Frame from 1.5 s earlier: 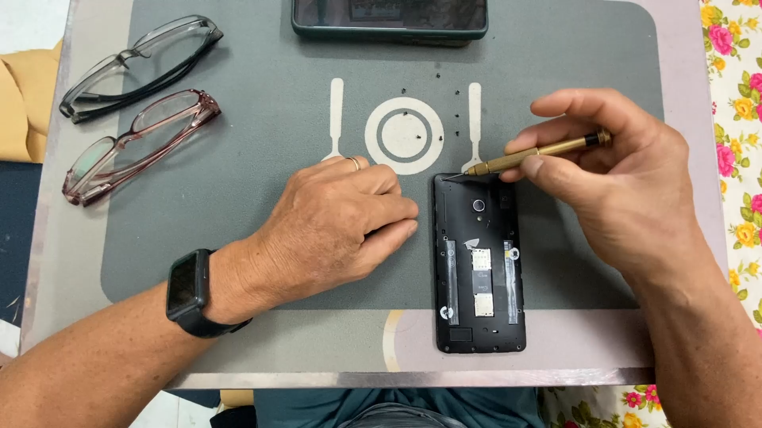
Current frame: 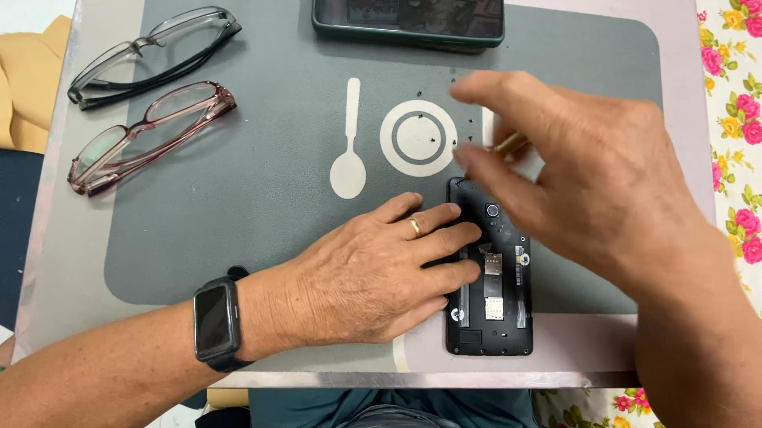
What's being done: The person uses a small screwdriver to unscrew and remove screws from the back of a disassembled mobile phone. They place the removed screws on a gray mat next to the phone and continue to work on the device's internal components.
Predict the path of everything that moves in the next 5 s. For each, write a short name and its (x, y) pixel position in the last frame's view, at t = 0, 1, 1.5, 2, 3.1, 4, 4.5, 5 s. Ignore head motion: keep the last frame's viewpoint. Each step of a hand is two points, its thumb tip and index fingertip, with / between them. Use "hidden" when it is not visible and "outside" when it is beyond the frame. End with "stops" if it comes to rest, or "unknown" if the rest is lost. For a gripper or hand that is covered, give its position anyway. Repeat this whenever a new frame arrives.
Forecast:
small gold screwdriver: (510, 146) (490, 125) hidden hidden (501, 136) (501, 131) hidden hidden
left hand: (444, 296)/(468, 268) (387, 312)/(415, 266) (393, 308)/(422, 268) (402, 322)/(455, 304) (414, 326)/(457, 313) (414, 319)/(456, 309) stops
right hand: (470, 143)/(463, 97) (473, 124)/(465, 94) unknown

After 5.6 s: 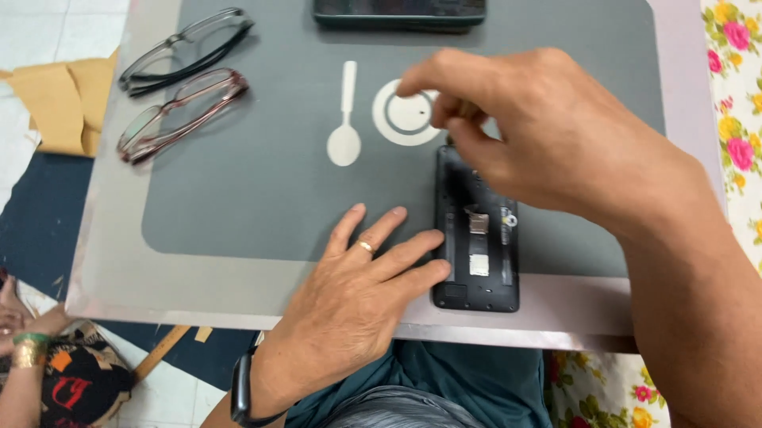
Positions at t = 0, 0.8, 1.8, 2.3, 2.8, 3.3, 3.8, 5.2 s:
small gold screwdriver: (457, 125) (480, 104) (472, 103) (473, 98) (469, 101) (470, 103) (472, 95) (474, 105)
left hand: (396, 280)/(441, 268) (397, 281)/(431, 273) (392, 277)/(435, 268) (405, 278)/(438, 266) stops
right hand: (466, 117)/(409, 93) (466, 93)/(444, 69) (487, 93)/(494, 91) (483, 93)/(435, 60) (471, 99)/(431, 78) (470, 84)/(436, 66) (460, 102)/(420, 63) (463, 93)/(445, 66)

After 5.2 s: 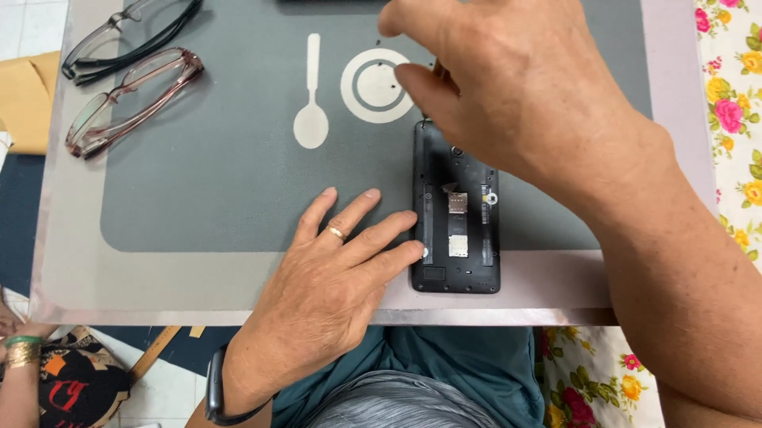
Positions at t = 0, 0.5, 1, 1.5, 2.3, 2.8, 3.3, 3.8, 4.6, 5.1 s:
small gold screwdriver: (438, 74) (435, 71) (435, 77) (436, 75) (440, 77) (446, 72) (456, 85) (437, 83) (412, 74) (434, 78)
black phone with back cover off: (456, 207) (456, 208) (455, 209) (456, 208) (457, 209) (456, 211) (461, 214) (457, 209) (438, 205) (438, 203)
left hand: (382, 265)/(415, 250) (381, 270)/(415, 250) (383, 270)/(416, 249) (382, 270)/(415, 248) (389, 270)/(427, 241) (372, 288)/(420, 255) (459, 321)/(500, 279) (491, 303)/(502, 254) (420, 303)/(424, 242) (413, 303)/(417, 243)
right hand: (427, 61)/(402, 31) (439, 64)/(394, 32) (445, 76)/(390, 38) (432, 62)/(395, 35) (450, 80)/(377, 46) (423, 64)/(408, 30) (438, 65)/(420, 45) (444, 80)/(386, 55) (421, 74)/(363, 49) (411, 53)/(397, 45)

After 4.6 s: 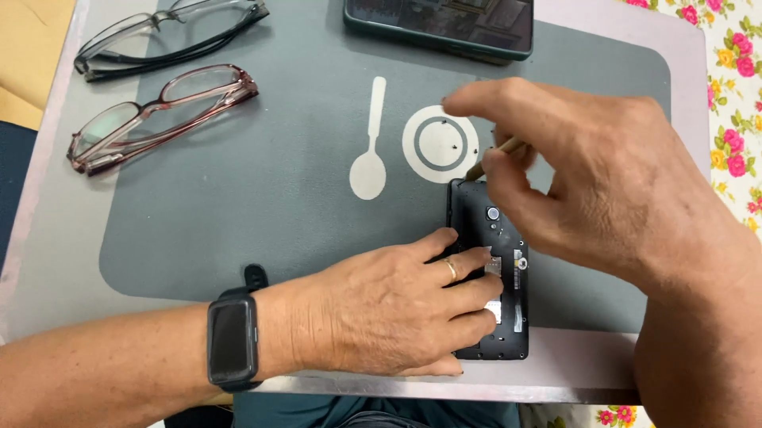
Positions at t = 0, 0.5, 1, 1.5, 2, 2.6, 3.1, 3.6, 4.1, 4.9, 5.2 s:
small gold screwdriver: (506, 150) (524, 156) (525, 155) (517, 157) (526, 150) (516, 157) (525, 153) (523, 158) (520, 160) (526, 153) (526, 157)
right hand: (512, 149)/(461, 114) (499, 123)/(493, 116) (526, 132)/(486, 115) (527, 159)/(482, 107) (505, 139)/(495, 106) (528, 157)/(481, 117) (508, 143)/(495, 111) (508, 142)/(487, 112) (505, 156)/(483, 108) (488, 132)/(491, 110) (477, 134)/(484, 122)

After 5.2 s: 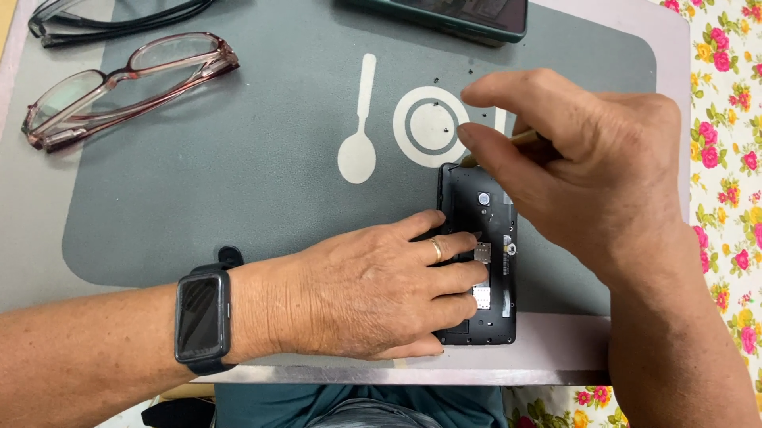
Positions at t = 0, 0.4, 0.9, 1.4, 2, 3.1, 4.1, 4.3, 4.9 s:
small gold screwdriver: (519, 140) (519, 138) (523, 137) (522, 138) (522, 134) (519, 135) (560, 106) (559, 106) (596, 152)
right hand: (469, 117)/(478, 103) (483, 121)/(476, 95) (482, 119)/(486, 99) (476, 124)/(485, 99) (492, 135)/(484, 89) (491, 132)/(479, 90) (558, 91)/(583, 43) (556, 91)/(580, 46) (608, 145)/(633, 91)

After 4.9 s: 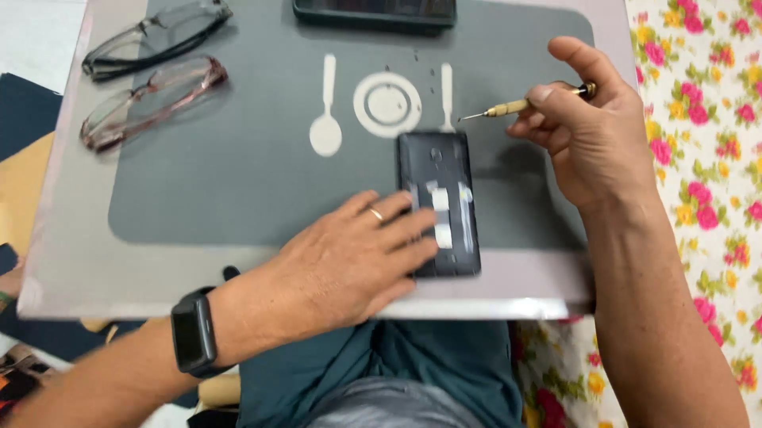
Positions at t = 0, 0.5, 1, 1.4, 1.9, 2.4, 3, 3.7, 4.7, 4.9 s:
small gold screwdriver: (529, 103) (544, 217) (551, 249) stops
right hand: (532, 93)/(550, 47) (550, 216)/(577, 157) (553, 242)/(577, 189) (550, 245)/(572, 193) (549, 246)/(573, 196) (549, 247)/(572, 197) (548, 247)/(571, 198) (547, 248)/(569, 202) (551, 252)/(576, 195) (546, 254)/(572, 196)

